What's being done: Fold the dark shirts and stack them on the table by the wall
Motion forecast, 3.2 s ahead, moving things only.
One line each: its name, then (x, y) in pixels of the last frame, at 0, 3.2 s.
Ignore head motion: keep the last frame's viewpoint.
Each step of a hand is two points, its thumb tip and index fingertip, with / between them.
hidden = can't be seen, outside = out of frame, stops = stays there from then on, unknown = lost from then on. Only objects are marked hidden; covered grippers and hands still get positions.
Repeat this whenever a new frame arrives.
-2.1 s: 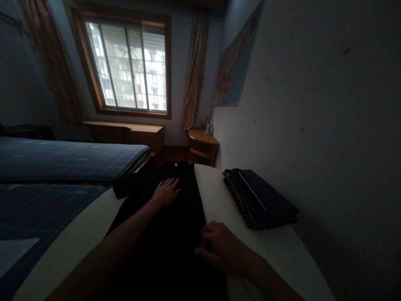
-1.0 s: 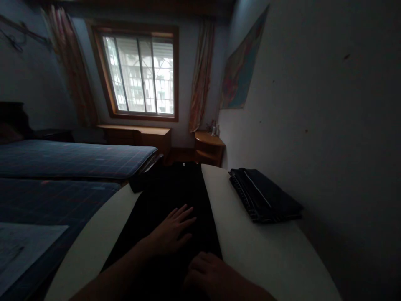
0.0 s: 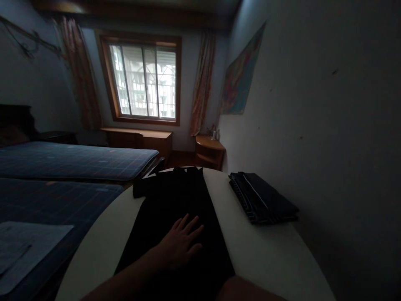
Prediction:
left hand: (201, 246)/(204, 227) (202, 288)/(201, 283)
right hand: outside (207, 198)/(207, 192)

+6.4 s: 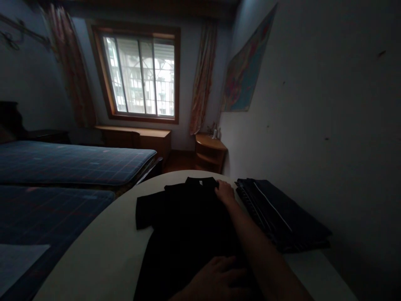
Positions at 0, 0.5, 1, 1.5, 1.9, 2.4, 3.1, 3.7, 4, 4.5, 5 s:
black short-sleeved shirt: (190, 234) (190, 234) (189, 235) (189, 236) (198, 249) (189, 245) (188, 246) (190, 252) (190, 254) stops
left hand: outside/(251, 292) outside/(253, 292) outside/(253, 293) outside/(258, 299) (193, 225)/(197, 219) (143, 206)/(145, 201) (141, 202)/(142, 194) (169, 212)/(183, 199) (164, 228)/(166, 207) (152, 229)/(156, 212) (151, 227)/(158, 224)
right hand: (216, 188)/(217, 182) (210, 186)/(215, 182) (208, 188)/(214, 183) (208, 191)/(215, 185) (206, 198)/(213, 192) (206, 197)/(212, 192) (207, 197)/(209, 194) (189, 211)/(188, 203) (189, 212)/(186, 202) (191, 207)/(186, 207) (180, 230)/(175, 221)

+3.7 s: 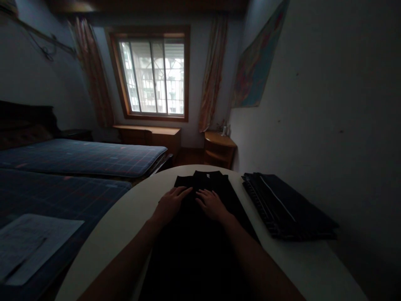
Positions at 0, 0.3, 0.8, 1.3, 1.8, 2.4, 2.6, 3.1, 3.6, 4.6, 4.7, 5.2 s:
black short-sleeved shirt: (197, 234) (197, 236) (197, 236) (197, 238) (196, 235) (195, 229) (195, 228) (194, 228) (197, 229) (197, 243) (197, 243) (198, 235)
left hand: (179, 199)/(191, 188) (174, 212)/(176, 194) (164, 212)/(167, 199) (163, 211)/(169, 208) (169, 207)/(168, 211) (169, 212)/(173, 210) (170, 212)/(172, 210) (169, 212)/(175, 208) (171, 211)/(178, 211) (161, 211)/(170, 209) (162, 210)/(170, 209) (168, 209)/(169, 207)
right hand: (196, 199)/(195, 193) (196, 200)/(194, 192) (198, 196)/(194, 197) (188, 215)/(183, 206) (184, 199)/(183, 199) (178, 178)/(182, 180) (183, 179)/(183, 177) (181, 178)/(180, 176) (178, 189)/(178, 180) (178, 218)/(176, 213) (177, 221)/(176, 209) (175, 202)/(178, 194)

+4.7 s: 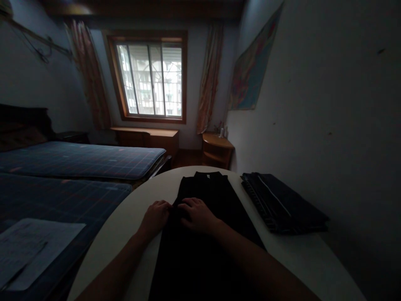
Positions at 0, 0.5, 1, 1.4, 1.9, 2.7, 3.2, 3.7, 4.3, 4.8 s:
black short-sleeved shirt: (200, 241) (201, 234) (201, 230) (200, 231) (201, 235) (206, 233) (219, 235) (223, 238) (224, 243) (225, 247)
left hand: (166, 211)/(173, 209) (171, 209)/(172, 208) (171, 209)/(172, 207) (171, 209)/(168, 212) (174, 209)/(175, 205) (179, 228)/(184, 222) (205, 250)/(211, 235) (211, 272)/(218, 255) outside/(231, 300) outside
right hand: (181, 221)/(179, 209) (178, 202)/(180, 194) (177, 188)/(179, 183) (188, 190)/(187, 183) (184, 192)/(184, 192) (186, 194)/(187, 185) (195, 195)/(198, 186) (203, 200)/(206, 192) (219, 211)/(217, 209) (216, 210)/(217, 212)

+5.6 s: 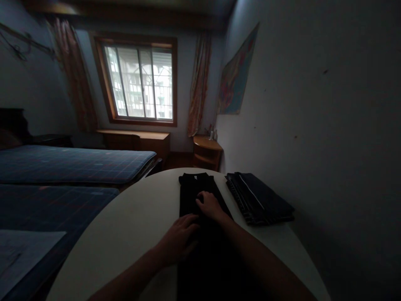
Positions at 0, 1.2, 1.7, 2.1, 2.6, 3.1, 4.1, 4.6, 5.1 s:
black short-sleeved shirt: (208, 237) (202, 221) (205, 224) (208, 233) (201, 229) (198, 226) (200, 229) stops
left hand: (194, 244)/(202, 233) (193, 246)/(201, 223) (191, 244)/(199, 224) (193, 237)/(197, 223) (183, 223)/(186, 214) (182, 245)/(194, 227) (204, 300)/(208, 296) outside outside
right hand: (197, 200)/(198, 197) (184, 175)/(185, 173) (181, 189)/(180, 184) (195, 208)/(194, 197) (192, 195)/(193, 188) (192, 190)/(193, 185) (210, 241)/(199, 235) (210, 244)/(200, 236) (210, 245)/(200, 236)

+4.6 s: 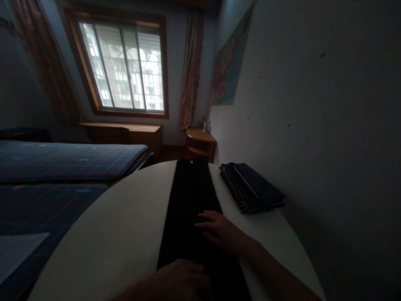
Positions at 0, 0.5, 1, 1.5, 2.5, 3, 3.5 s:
black short-sleeved shirt: (193, 221) (193, 221) (193, 220) (194, 222) (195, 227) (196, 228) (195, 233)
left hand: outside outside outside (170, 241)/(174, 239) unknown
right hand: (205, 234)/(195, 227) (206, 235)/(195, 227) (206, 241)/(196, 230) outside/(196, 285) (226, 288)/(222, 287) (227, 289)/(220, 284) outside

